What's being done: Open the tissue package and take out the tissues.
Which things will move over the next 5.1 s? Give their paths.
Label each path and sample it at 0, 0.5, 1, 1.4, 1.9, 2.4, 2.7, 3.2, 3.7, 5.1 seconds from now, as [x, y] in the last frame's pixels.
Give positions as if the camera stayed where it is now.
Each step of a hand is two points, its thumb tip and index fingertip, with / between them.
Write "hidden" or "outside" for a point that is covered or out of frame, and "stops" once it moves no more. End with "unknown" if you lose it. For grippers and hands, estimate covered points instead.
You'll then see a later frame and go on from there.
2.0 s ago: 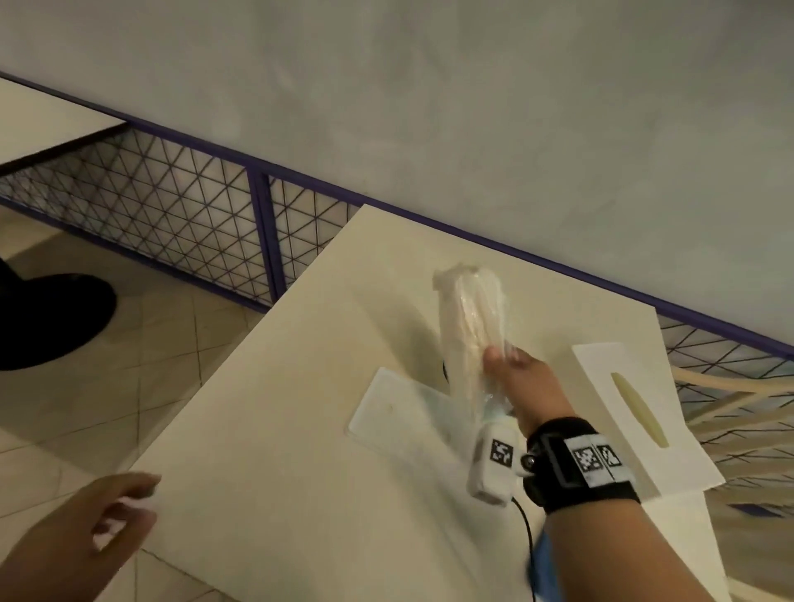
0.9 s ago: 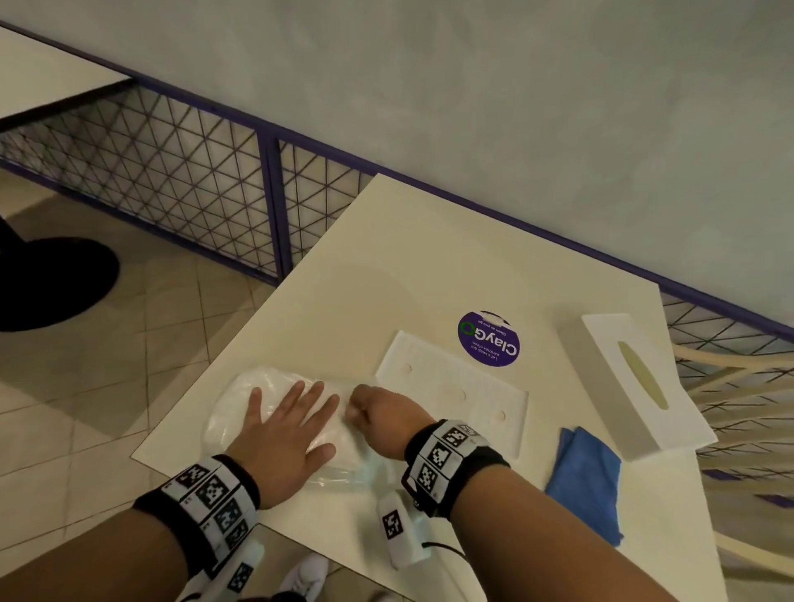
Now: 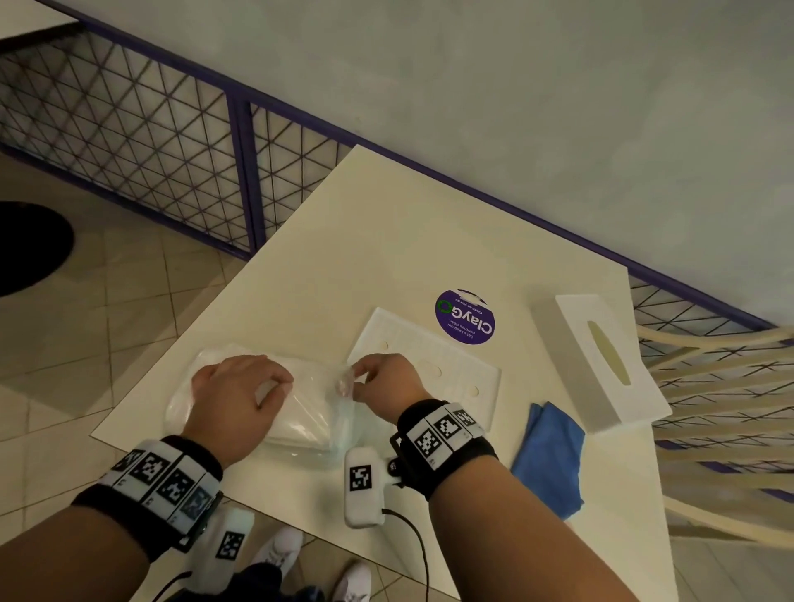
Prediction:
clear plastic tissue wrapper: [275, 405] [268, 400] [264, 402] [271, 392] [273, 397] [271, 394] [269, 395] [260, 379] [235, 356] [235, 356]
stack of white tissues: hidden hidden [286, 400] [308, 391] [331, 395] [352, 396] [374, 395] [458, 398] [482, 420] [446, 364]
left hand: [284, 386]/[291, 387] [287, 405]/[280, 361] [278, 391]/[271, 356] [275, 389]/[268, 352] [263, 383]/[265, 353] [316, 441]/[290, 360] [296, 449]/[289, 359] [273, 428]/[282, 341] [436, 416]/[418, 363] [398, 344]/[390, 299]
right hand: [346, 385]/[347, 381] [327, 379]/[343, 371] [324, 379]/[339, 368] [366, 366]/[369, 371] [386, 370]/[397, 389] [384, 393]/[380, 400] [405, 403]/[409, 396] [486, 404]/[488, 392] [504, 447]/[508, 419] [478, 376]/[498, 368]

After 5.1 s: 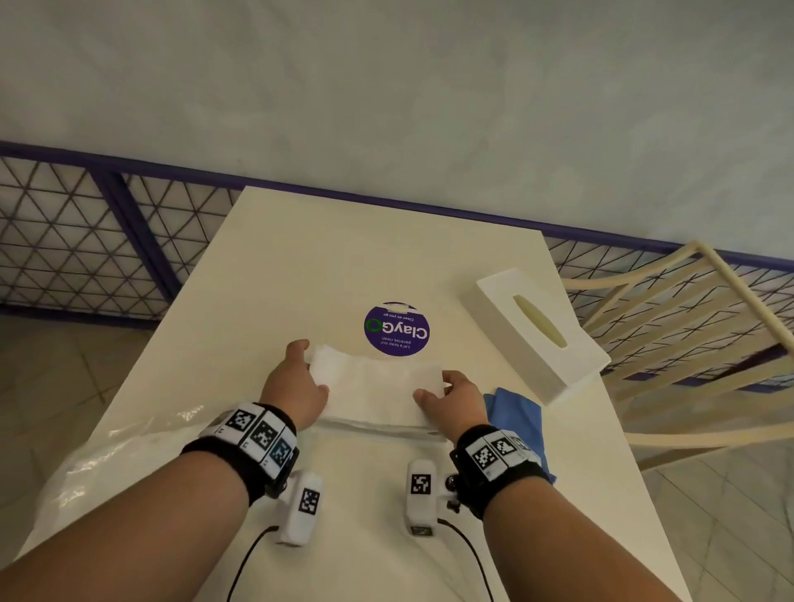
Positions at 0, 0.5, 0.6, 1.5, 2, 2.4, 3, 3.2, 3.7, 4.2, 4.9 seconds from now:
clear plastic tissue wrapper: [118, 462] [118, 462] [118, 462] [174, 474] [155, 485] [155, 485] [153, 487] [151, 488] [144, 492] [135, 495] [137, 475]
stack of white tissues: [376, 391] [378, 384] [385, 376] stops
stack of white tissues: hidden hidden hidden hidden hidden hidden hidden [185, 473] [226, 448] [256, 439] [379, 388]
left hand: [325, 386]/[305, 340] [335, 413]/[360, 389] [342, 406]/[368, 380] [171, 497]/[161, 444] [165, 511]/[154, 454] [169, 510]/[153, 455] [167, 512]/[153, 458] [165, 509]/[152, 457] [146, 515]/[138, 464] [144, 516]/[135, 464] [289, 430]/[244, 373]
right hand: [418, 389]/[438, 373] [399, 421]/[395, 393] [407, 410]/[402, 384] [250, 430]/[247, 407] [214, 447]/[234, 422] [227, 440]/[235, 431] [220, 438]/[240, 425] [214, 452]/[237, 460] [261, 402]/[276, 407] [269, 416]/[298, 423] [427, 387]/[424, 363]

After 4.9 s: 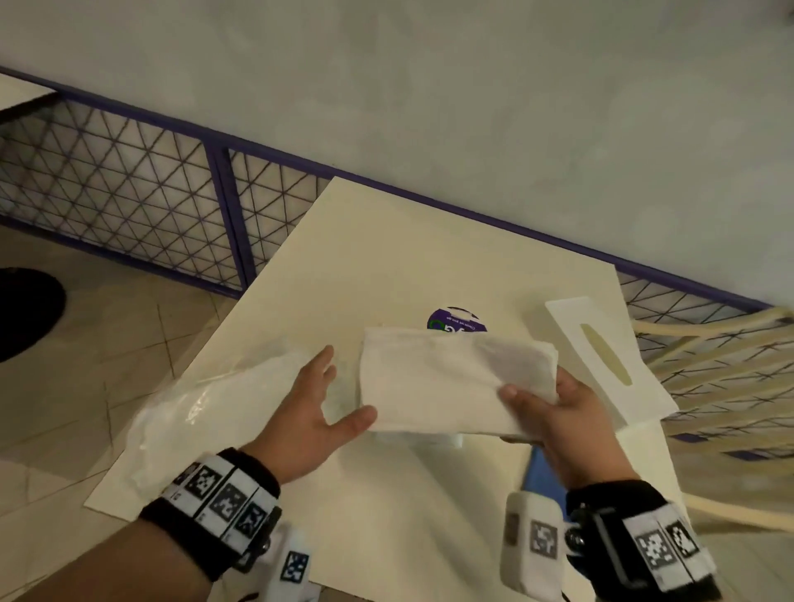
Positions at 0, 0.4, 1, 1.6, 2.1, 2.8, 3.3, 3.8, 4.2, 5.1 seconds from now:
clear plastic tissue wrapper: [223, 416] [223, 416] [223, 416] [223, 416] [223, 416] [223, 416] [223, 416] [223, 416] [223, 416] [239, 397]
stack of white tissues: [457, 382] [443, 396] [466, 419] [459, 422] [447, 430] [443, 446] [444, 434] [468, 372] [455, 368] [451, 374]
left hand: [373, 401]/[333, 343] [404, 385]/[397, 380] [423, 425]/[429, 410] [416, 429]/[392, 414] [415, 443]/[409, 429] [384, 460]/[402, 413] [402, 436]/[401, 413] [424, 356]/[409, 328] [414, 347]/[393, 312] [223, 423]/[207, 385]
right hand: [505, 391]/[505, 368] [480, 392]/[490, 383] [477, 440]/[489, 431] [495, 458]/[492, 410] [474, 464]/[512, 398] [483, 479]/[493, 441] [486, 461]/[486, 449] [507, 392]/[516, 386] [503, 379]/[520, 369] [294, 374]/[296, 372]

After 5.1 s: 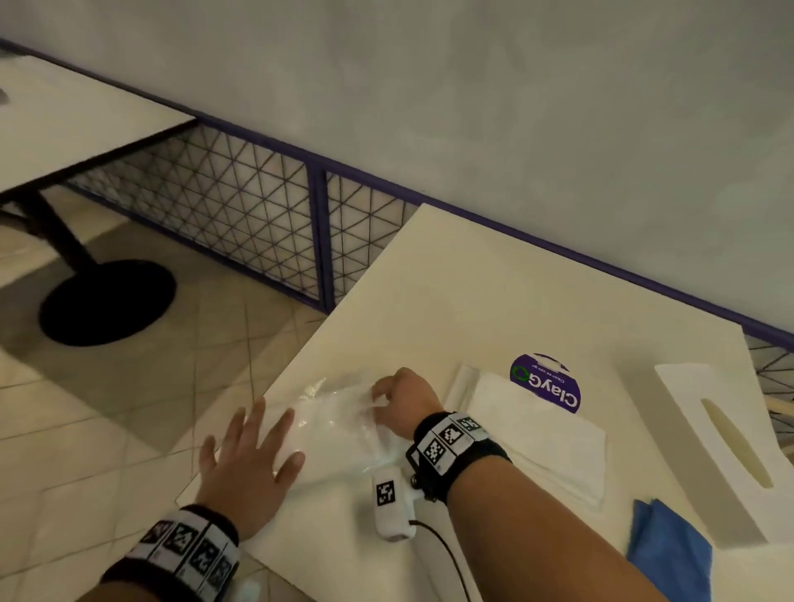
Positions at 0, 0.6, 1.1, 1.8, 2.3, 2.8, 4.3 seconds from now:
clear plastic tissue wrapper: [323, 432] [287, 438] [298, 451] [314, 438] [335, 439] stops
stack of white tissues: [323, 437] [302, 441] [314, 450] [437, 428] [581, 512] [552, 542] [560, 424]
left hand: [300, 449]/[288, 406] [295, 467]/[291, 418] [290, 469]/[285, 418] [301, 448]/[286, 411] [472, 415]/[488, 429] [464, 536]/[479, 479] [528, 411]/[536, 373]
right hand: [370, 407]/[371, 404] [328, 446]/[363, 407] [346, 450]/[356, 439] [487, 406]/[486, 394] [637, 513]/[632, 483] [573, 588]/[596, 539] [591, 427]/[587, 403]

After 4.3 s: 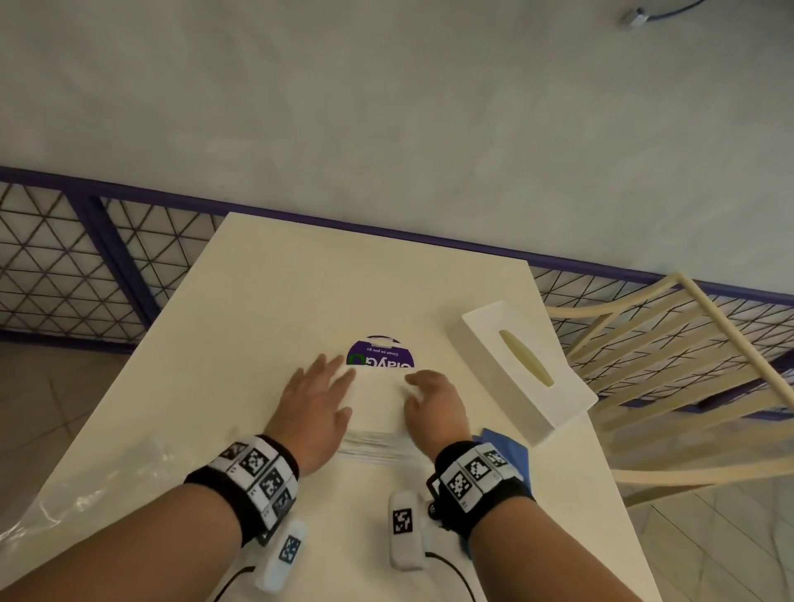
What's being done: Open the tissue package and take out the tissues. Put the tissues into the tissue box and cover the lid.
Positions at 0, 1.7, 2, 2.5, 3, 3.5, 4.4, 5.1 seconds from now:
stack of white tissues: [376, 403] [353, 400] stops
white slotted tissue box cover: [522, 369] hidden hidden hidden hidden [370, 405] [359, 400] [363, 398]

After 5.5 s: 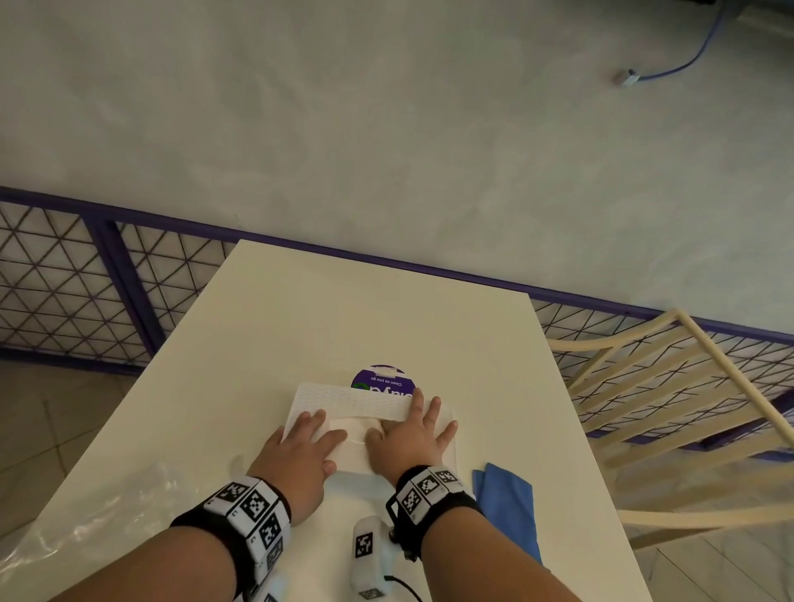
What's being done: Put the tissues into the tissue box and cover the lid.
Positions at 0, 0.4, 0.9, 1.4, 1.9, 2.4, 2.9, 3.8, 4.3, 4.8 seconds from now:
clear plastic tissue wrapper: [99, 521] [99, 521] [99, 521] [99, 521] [99, 521] [99, 521] [99, 521] [75, 584] [285, 449] [433, 524]
stack of white tissues: [356, 428] [356, 428] [349, 433] [361, 425] [364, 420] [373, 425] [380, 400] hidden hidden hidden
white slotted tissue box cover: [366, 431] [366, 433] [362, 435] [354, 434] [355, 435] [370, 442] [374, 421] [267, 487] stops
left hand: [328, 452]/[346, 420] [328, 455]/[344, 422] [328, 455]/[343, 422] [329, 456]/[343, 419] [332, 453]/[342, 419] [334, 515]/[337, 464] [332, 489]/[347, 430] [65, 558]/[47, 573] [243, 447]/[265, 440] [359, 466]/[379, 477]
right hand: [375, 432]/[376, 437] [364, 431]/[362, 422] [369, 432]/[359, 427] [384, 403]/[385, 418] [383, 402]/[379, 408] [435, 462]/[429, 447] [433, 469]/[426, 434] [90, 583]/[115, 596] [337, 433]/[332, 431] [458, 515]/[444, 486]

